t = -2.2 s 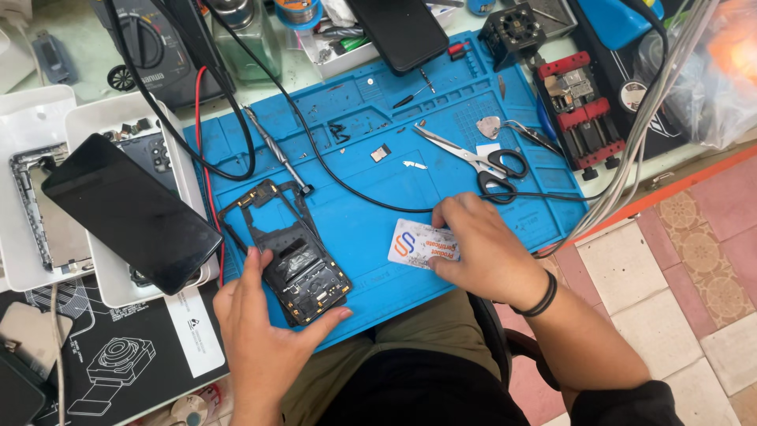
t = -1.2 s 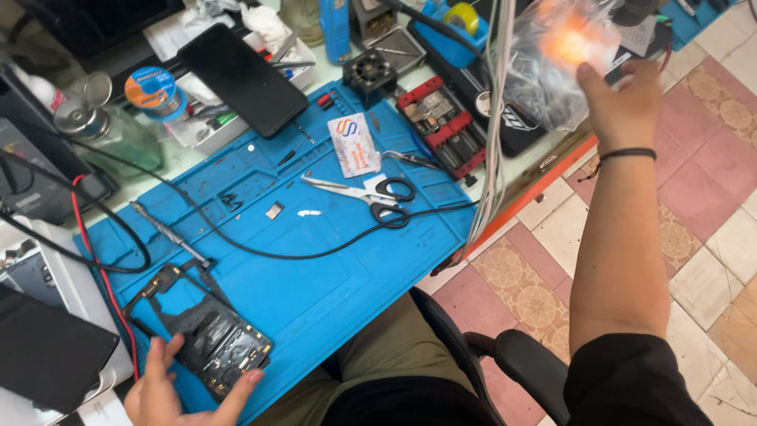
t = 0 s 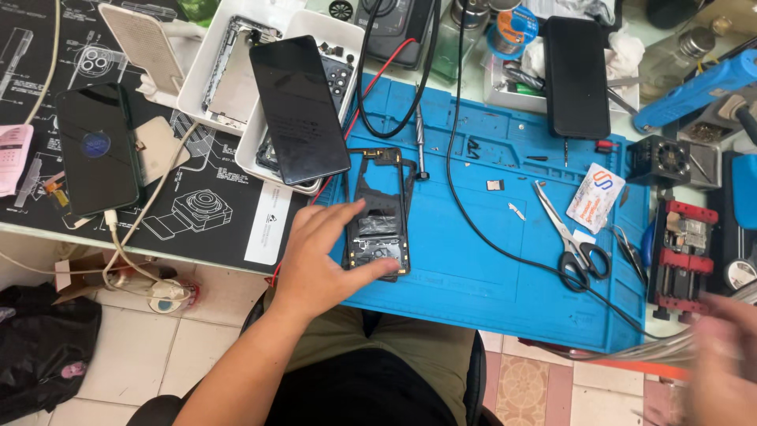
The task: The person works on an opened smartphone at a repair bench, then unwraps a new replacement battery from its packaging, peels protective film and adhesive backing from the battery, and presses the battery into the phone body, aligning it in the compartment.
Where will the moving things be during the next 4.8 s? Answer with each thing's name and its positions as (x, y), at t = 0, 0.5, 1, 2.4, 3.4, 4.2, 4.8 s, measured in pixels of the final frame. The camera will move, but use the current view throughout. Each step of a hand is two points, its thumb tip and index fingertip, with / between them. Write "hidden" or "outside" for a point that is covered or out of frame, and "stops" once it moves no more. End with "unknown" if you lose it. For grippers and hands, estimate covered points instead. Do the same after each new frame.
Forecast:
black phone midframe: (378, 213) (376, 212) (428, 200) (207, 98) stops
opened smartphone: (299, 109) (299, 109) (299, 109) (310, 104) (451, 206) (433, 261) (414, 258)
white Tecno battery: hidden hidden hidden hidden (447, 226) (445, 271) (410, 264)
left hand: (391, 264)/(359, 202) (394, 264)/(337, 204) (343, 274)/(330, 236) (339, 316)/(334, 274) (389, 271)/(382, 229) (376, 275)/(353, 205) (382, 279)/(374, 205)
right hand: (628, 299)/(651, 282) (423, 233)/(429, 210) (465, 214)/(459, 187) (282, 134)/(317, 52) (488, 225)/(430, 183) (437, 266)/(434, 234) (413, 274)/(410, 257)

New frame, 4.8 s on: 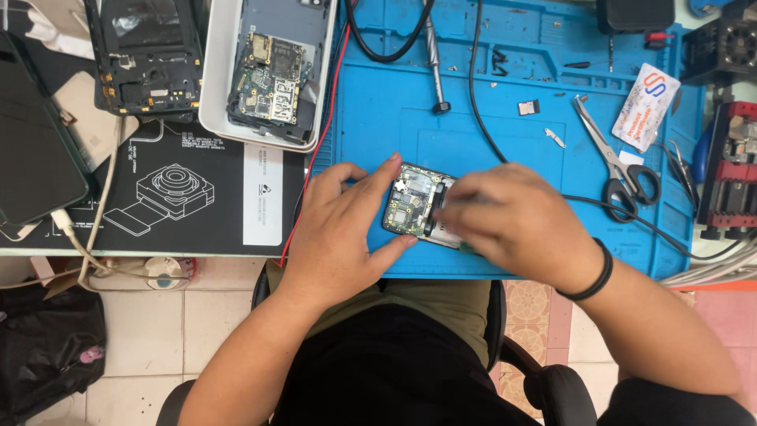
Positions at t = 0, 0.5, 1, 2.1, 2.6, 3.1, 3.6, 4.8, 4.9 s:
opened smartphone: (445, 213) (427, 207) (426, 206) (449, 210) (458, 211) (458, 213) (455, 212) (428, 179) (428, 178)
white Tecno battery: (450, 230) (450, 230) (450, 230) (450, 230) (470, 212) (468, 213) (475, 215) (238, 107) (238, 110)
left hand: (410, 242)/(394, 157) (409, 242)/(393, 156) (407, 241)/(388, 152) (403, 238)/(385, 155) (441, 224)/(406, 161) (443, 245)/(414, 176) (443, 249)/(412, 180) (451, 238)/(426, 175) (450, 232)/(427, 174)
right hand: (447, 232)/(443, 214) (432, 241)/(425, 226) (434, 226)/(427, 213) (452, 201)/(440, 183) (469, 256)/(472, 243) (468, 247)/(475, 240) (476, 248)/(483, 243) (243, 167)/(218, 155) (251, 174)/(225, 166)

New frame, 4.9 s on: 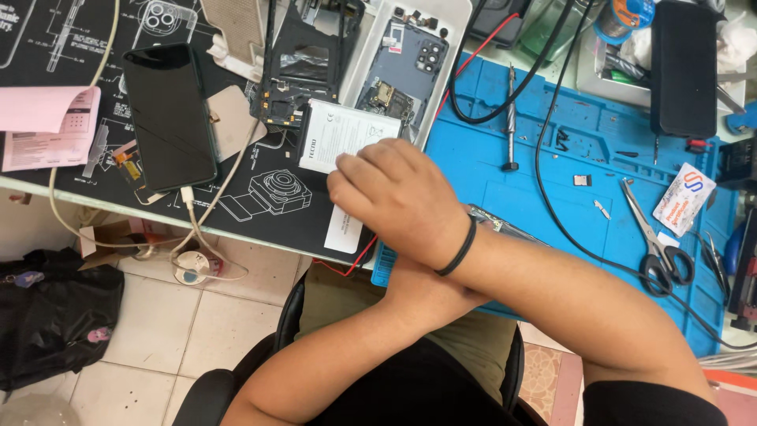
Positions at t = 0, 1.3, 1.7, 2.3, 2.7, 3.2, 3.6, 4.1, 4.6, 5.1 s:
opened smartphone: (491, 225) (519, 265) (512, 264) stops
clear plastic bag: hidden outside outside outside outside (511, 393) (495, 391) (463, 399) (468, 351) (431, 299)
black replacement battery box: hidden hidden hidden outside outside (502, 384) (493, 386) (487, 411) outside (617, 394)
left hand: (502, 276)/(491, 221) (448, 262)/(439, 207) (443, 258)/(434, 205) (429, 251)/(419, 206) (529, 410)/(516, 293) (506, 421)/(485, 320) (482, 387)/(476, 342) (446, 349)/(465, 353) (427, 358)/(431, 319) (389, 324)/(378, 284)
right hand: (352, 191)/(340, 180) outside outside outside outside outside outside/(531, 406) (500, 413)/(508, 385) outside/(730, 383) (704, 390)/(675, 353)

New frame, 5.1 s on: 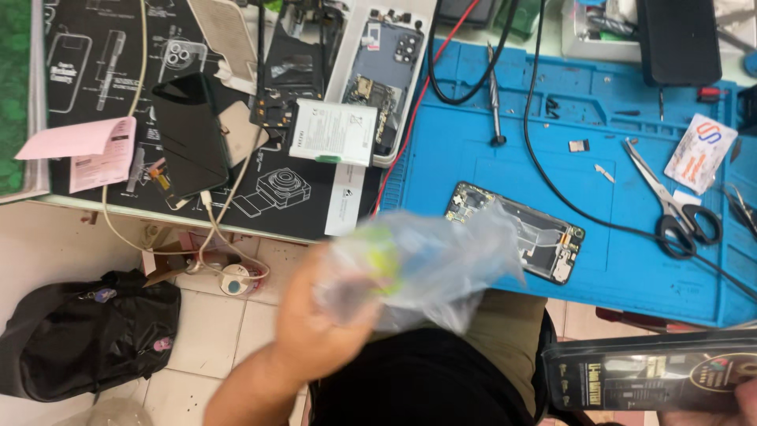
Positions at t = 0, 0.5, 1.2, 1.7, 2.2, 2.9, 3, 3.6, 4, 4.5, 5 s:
clear plastic bag: (420, 267) (395, 152) outside outside outside outside outside hidden hidden hidden hidden
black replacement battery box: (656, 373) (608, 342) (538, 284) (511, 270) (494, 272) (486, 278) (486, 278) (487, 278) (483, 281) (478, 277) (472, 282)
right hand: (756, 360)/(721, 324) (691, 341)/(683, 319) (630, 272)/(611, 249) (557, 291)/(570, 216) (557, 267)/(563, 221) (541, 279)/(549, 232) (541, 277)/(547, 232) (519, 303)/(546, 232) (514, 302)/(538, 228) (502, 321)/(541, 221) (499, 317)/(533, 233)

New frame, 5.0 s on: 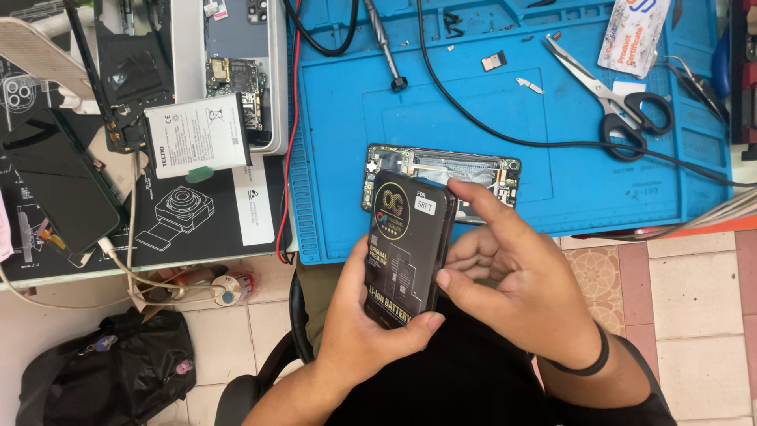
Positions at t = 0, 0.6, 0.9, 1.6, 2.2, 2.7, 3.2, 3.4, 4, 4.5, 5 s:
black replacement battery box: (408, 254) (408, 271) (408, 283) (417, 317) (434, 360) (435, 372) (425, 337) (419, 320) (409, 302) (401, 301) (396, 298)
left hand: (436, 320)/(394, 230) (437, 339)/(392, 247) (435, 352)/(390, 256) (427, 378)/(389, 281) (414, 399)/(413, 312) (417, 409)/(419, 324) (437, 410)/(407, 302) (434, 393)/(404, 288) (417, 349)/(393, 271) (413, 348)/(383, 270) (409, 341)/(378, 271)
right hand: (443, 284)/(457, 183) (447, 296)/(452, 208) (451, 293)/(452, 224) (486, 323)/(485, 305) (503, 400)/(493, 380) (489, 389)/(486, 383) (462, 365)/(459, 321) (454, 360)/(451, 320) (443, 353)/(443, 326) (436, 349)/(439, 328) (431, 361)/(431, 316)

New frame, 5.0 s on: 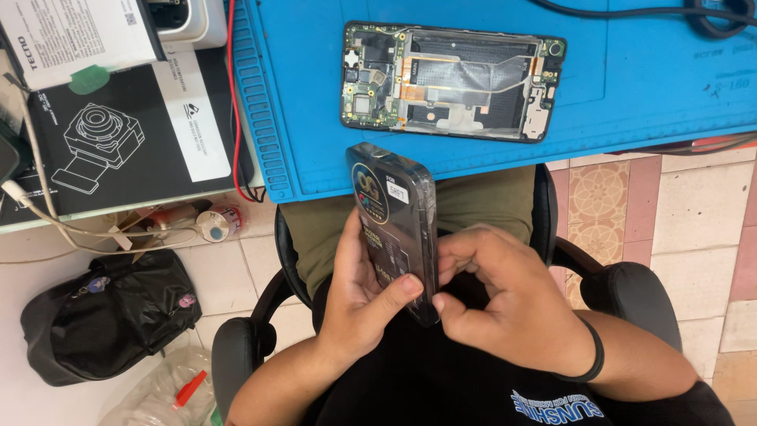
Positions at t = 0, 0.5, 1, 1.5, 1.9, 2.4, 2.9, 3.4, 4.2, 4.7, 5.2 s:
black replacement battery box: (394, 232) (400, 233) (400, 232) (408, 245) (406, 241) (433, 279) (415, 259) (423, 272) (374, 265) (374, 266) (370, 271)
left hand: (411, 280)/(371, 201) (420, 285)/(375, 202) (431, 281)/(372, 202) (435, 317)/(384, 208) (445, 302)/(389, 213) (425, 340)/(434, 251) (438, 316)/(403, 244) (433, 341)/(421, 238) (326, 291)/(416, 228) (325, 274)/(413, 227) (307, 270)/(412, 232)
right hand: (436, 302)/(437, 253) (447, 277)/(453, 260) (456, 243)/(463, 229) (450, 253)/(451, 254) (452, 253)/(466, 242) (462, 267)/(475, 265) (467, 245)/(471, 236) (454, 251)/(455, 253) (388, 344)/(377, 319) (390, 330)/(362, 313) (376, 336)/(340, 318)

